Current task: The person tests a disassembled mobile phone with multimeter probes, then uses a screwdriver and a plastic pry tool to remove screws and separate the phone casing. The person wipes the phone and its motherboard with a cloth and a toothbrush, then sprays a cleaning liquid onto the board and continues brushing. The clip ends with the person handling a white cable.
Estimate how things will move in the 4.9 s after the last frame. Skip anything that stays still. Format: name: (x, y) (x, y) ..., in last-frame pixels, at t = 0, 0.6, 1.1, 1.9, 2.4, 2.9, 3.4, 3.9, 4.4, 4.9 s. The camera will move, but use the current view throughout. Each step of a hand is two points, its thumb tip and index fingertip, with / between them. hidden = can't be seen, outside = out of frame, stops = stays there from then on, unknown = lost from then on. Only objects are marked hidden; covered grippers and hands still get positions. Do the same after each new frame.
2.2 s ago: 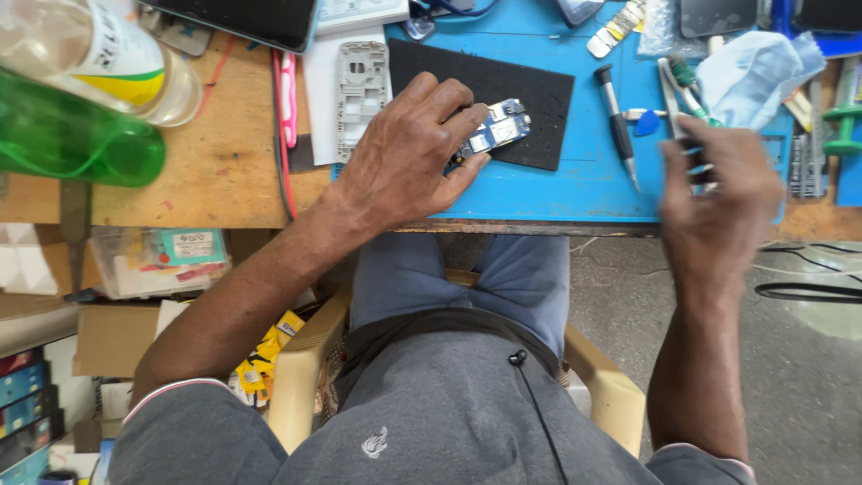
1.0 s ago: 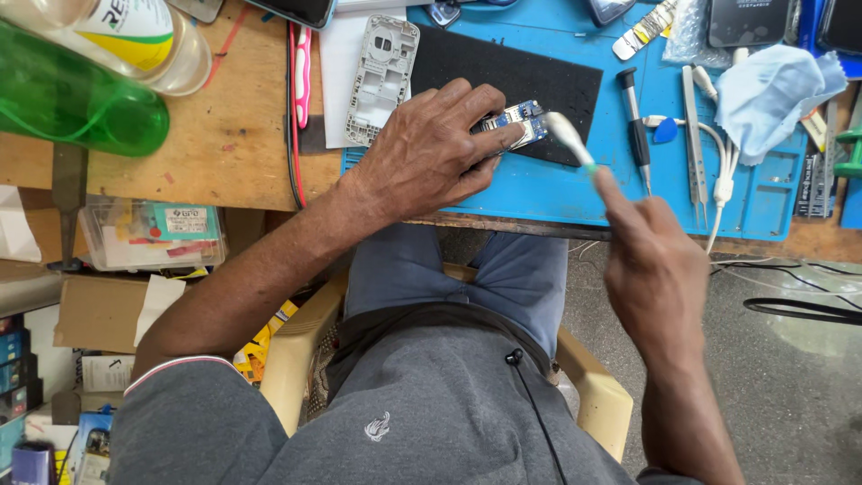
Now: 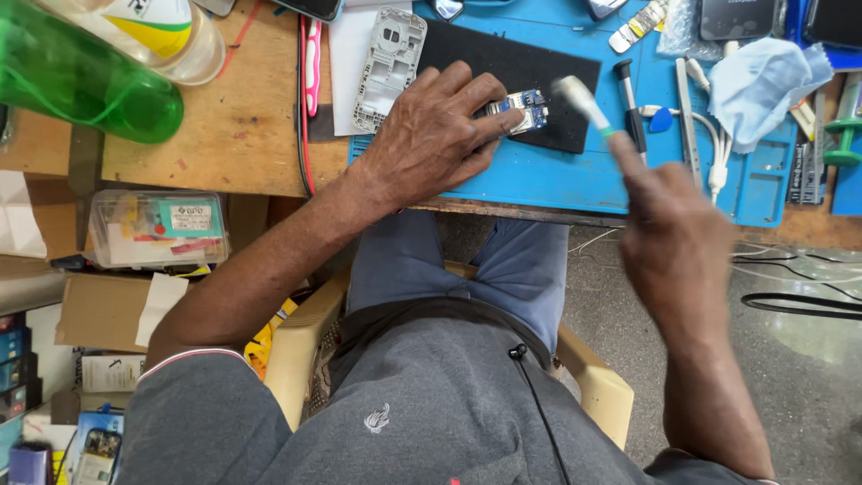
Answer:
phone circuit board: (504, 115) (493, 97) (493, 97) (493, 97) (493, 97) (493, 111) stops
green and white toothbrush: (613, 139) (269, 32) (74, 15) (71, 21) (447, 139) (585, 176) (570, 168) (569, 158) (558, 153) (561, 160)
left hand: (491, 141)/(517, 108) (25, 5)/outside outside outside (321, 101)/(254, 43) (485, 129)/(498, 74) (486, 129)/(489, 86) stops
right hand: (628, 197)/(607, 156) (318, 103)/(289, 13) (128, 75)/outside (115, 76)/outside (463, 184)/(465, 122) (589, 214)/(587, 170) (583, 201)/(567, 154) (581, 205)/(566, 160) (577, 193)/(569, 152) (579, 193)/(567, 145)

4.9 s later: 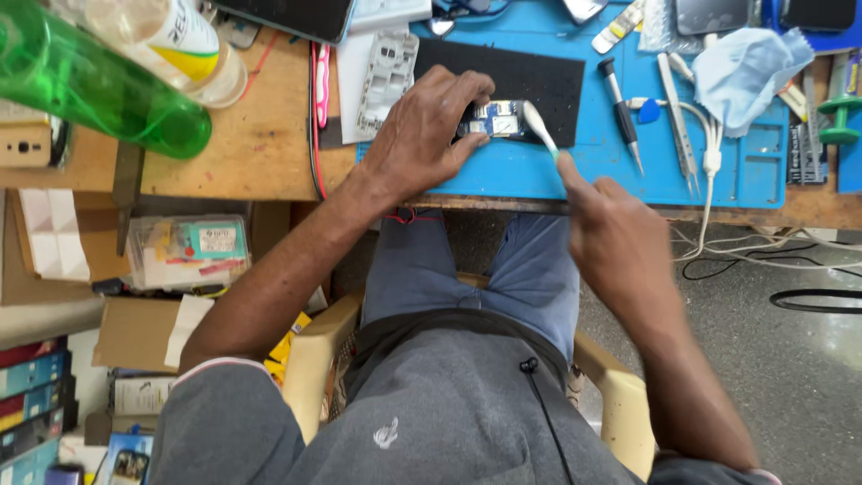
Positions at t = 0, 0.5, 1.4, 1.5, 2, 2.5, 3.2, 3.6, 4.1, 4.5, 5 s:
phone circuit board: (488, 119) (488, 114) (500, 159) (505, 138) (508, 117) (510, 116) (468, 128) (465, 133) (463, 134) (472, 134) (472, 134)
green and white toothbrush: (560, 162) (665, 151) (612, 184) (605, 190) (570, 130) (565, 134) (584, 121) (574, 128) (561, 131) (555, 123) (560, 123)
left hand: (485, 138)/(486, 93) (480, 133)/(499, 89) (507, 181)/(513, 135) (515, 171)/(525, 119) (513, 141)/(534, 91) (516, 141)/(537, 94) (466, 77)/(499, 81) (472, 84)/(495, 97) (473, 83)/(501, 91) (476, 80)/(503, 83) (473, 84)/(498, 91)
right hand: (582, 192)/(565, 147) (645, 187)/(671, 132) (603, 190)/(605, 157) (600, 192)/(610, 152) (569, 153)/(558, 101) (562, 151)/(550, 99) (554, 122)/(553, 81) (548, 122)/(522, 101) (536, 118)/(515, 92) (539, 115)/(520, 96) (543, 110)/(523, 91)

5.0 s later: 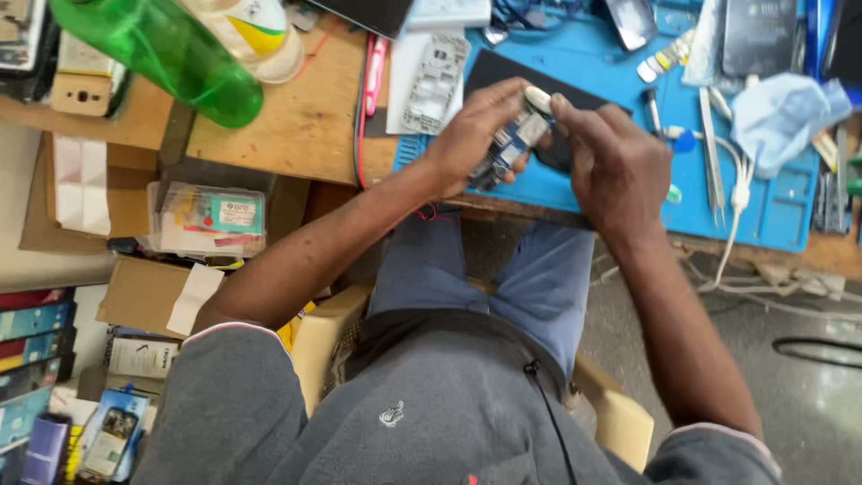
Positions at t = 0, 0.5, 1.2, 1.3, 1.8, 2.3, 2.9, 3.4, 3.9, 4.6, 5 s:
phone circuit board: (512, 143) (511, 144) (514, 134) (520, 126) (540, 129) (535, 128) (537, 129) (541, 124) (505, 128) (506, 159) (487, 114)
green and white toothbrush: (598, 143) (617, 140) (605, 140) (644, 125) (625, 170) (618, 155) (613, 154) (632, 139) (651, 138) (635, 156) (861, 163)
left hand: (520, 96)/(542, 106) (523, 98)/(541, 110) (521, 87)/(547, 94) (520, 88)/(551, 83) (551, 160)/(571, 100) (546, 153)/(561, 100) (549, 152)/(565, 102) (544, 148)/(563, 98) (499, 88)/(540, 76) (495, 101)/(534, 94) (497, 67)/(532, 69)
right hand: (584, 129)/(568, 108) (611, 115)/(589, 100) (590, 124)/(578, 103) (619, 105)/(625, 73) (590, 139)/(605, 108) (576, 123)/(584, 88) (575, 122)/(580, 88) (596, 113)/(599, 89) (611, 107)/(619, 83) (623, 124)/(610, 121) (845, 155)/outside

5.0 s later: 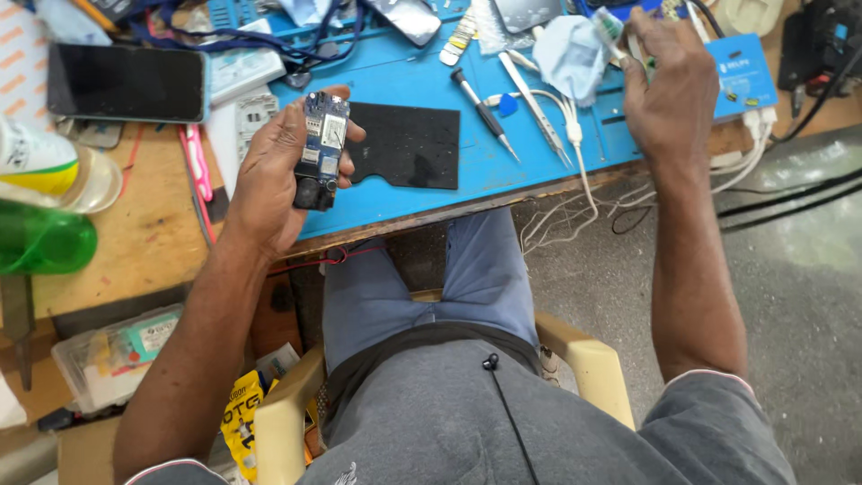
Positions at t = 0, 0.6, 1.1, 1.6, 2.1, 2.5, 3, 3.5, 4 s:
phone circuit board: (321, 150) (370, 134) (362, 137) stops
green and white toothbrush: (646, 61) (653, 86) stops
white charging cable: hidden hidden hidden hidden (656, 211) (655, 230) (782, 373) (582, 251) (543, 236)
left hand: (297, 108)/(341, 93) (395, 159)/(398, 93) (532, 199)/(560, 151) (492, 179)/(500, 141) (488, 308)/(487, 293) (469, 290)/(473, 279) (585, 343)/(590, 338) (559, 370)/(573, 365) (413, 175)/(420, 128)
right hand: (633, 59)/(638, 24) (597, 126)/(608, 78) (567, 78)/(569, 65) (768, 176)/(756, 166) (590, 227)/(595, 215) (563, 266)/(562, 270) outside/(844, 372) (600, 296)/(604, 256) (561, 201)/(559, 179)

